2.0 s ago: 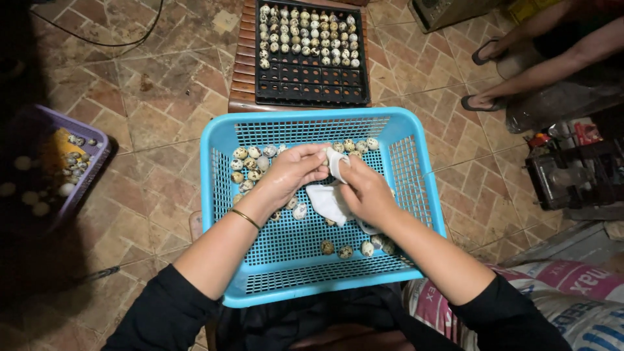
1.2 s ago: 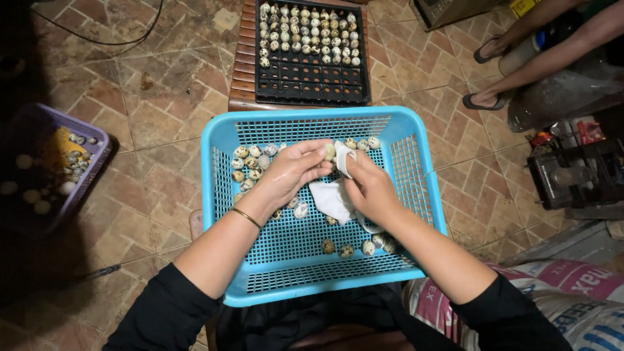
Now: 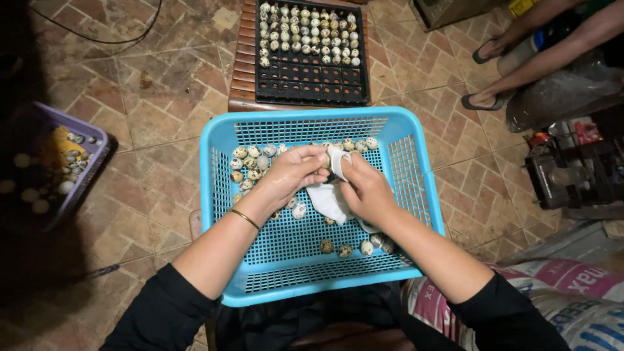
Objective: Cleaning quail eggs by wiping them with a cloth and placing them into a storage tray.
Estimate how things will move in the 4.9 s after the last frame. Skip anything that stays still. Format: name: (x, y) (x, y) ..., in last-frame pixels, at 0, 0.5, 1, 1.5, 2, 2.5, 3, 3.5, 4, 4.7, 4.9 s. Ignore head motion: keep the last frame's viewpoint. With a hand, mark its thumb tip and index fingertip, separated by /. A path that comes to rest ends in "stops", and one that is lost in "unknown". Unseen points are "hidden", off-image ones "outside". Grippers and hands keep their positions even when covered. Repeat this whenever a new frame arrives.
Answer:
pale quail egg: (327, 160) (330, 164) (329, 160) (326, 156) (326, 153) (328, 153) (324, 147) (326, 155) (326, 154) (329, 154) (323, 150)

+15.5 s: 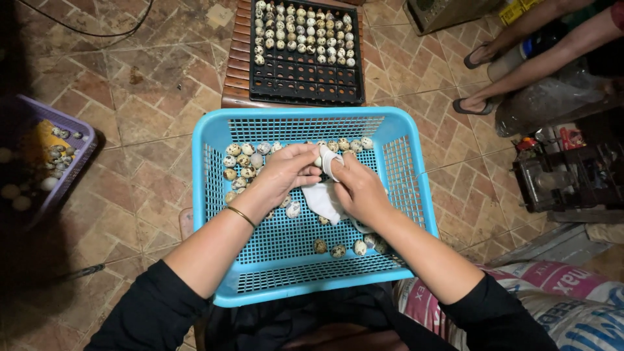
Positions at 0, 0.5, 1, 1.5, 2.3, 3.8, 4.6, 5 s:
left hand: (318, 150)/(319, 149) (323, 151)/(328, 145) (321, 148)/(321, 142) (320, 153)/(327, 143) (319, 150)/(323, 141) (317, 148)/(325, 140) (326, 156)/(330, 146) (315, 146)/(319, 136)

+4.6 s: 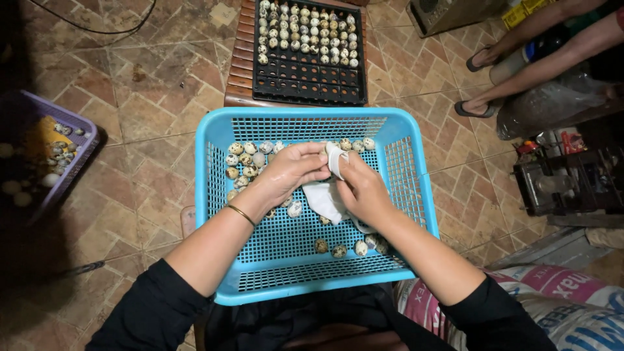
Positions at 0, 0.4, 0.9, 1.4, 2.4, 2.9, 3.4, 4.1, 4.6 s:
left hand: (327, 157)/(331, 147) (316, 147)/(320, 136) (321, 153)/(324, 144) (320, 151)/(326, 144) (319, 149)/(324, 136) (323, 156)/(326, 146) (322, 152)/(323, 147) (324, 154)/(325, 154) (324, 155)/(327, 143)

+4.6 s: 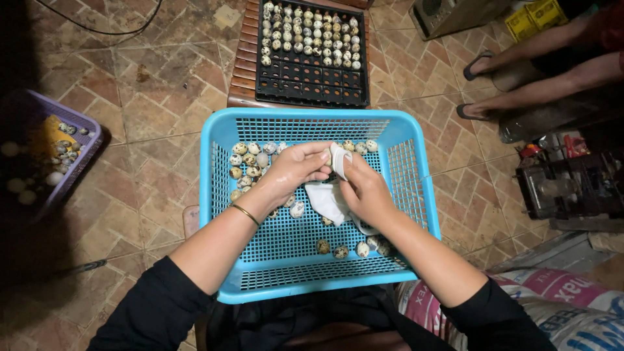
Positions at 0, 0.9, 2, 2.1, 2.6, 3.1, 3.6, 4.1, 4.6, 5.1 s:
pale quail egg: (329, 156) (327, 156) (324, 154) (324, 155) (321, 142) (297, 90) (243, 70) (247, 68) (273, 72) (273, 72)
white cloth: (330, 192) (328, 192) (329, 193) (329, 193) (331, 200) (340, 220) (337, 241) (339, 239) (329, 240) (340, 204)
left hand: (329, 155)/(332, 144) (326, 156)/(330, 144) (313, 143)/(329, 146) (314, 144)/(329, 147) (318, 148)/(321, 138) (300, 122)/(293, 106) (236, 78)/(249, 80) (240, 84)/(247, 84) (301, 93)/(301, 123) (304, 162)/(308, 159)
right hand: (341, 176)/(334, 165) (338, 177)/(330, 166) (341, 179)/(333, 167) (342, 179)/(333, 166) (342, 189)/(335, 175) (327, 241)/(315, 220) (309, 265)/(307, 255) (321, 267)/(305, 251) (336, 238)/(326, 223) (351, 198)/(342, 183)

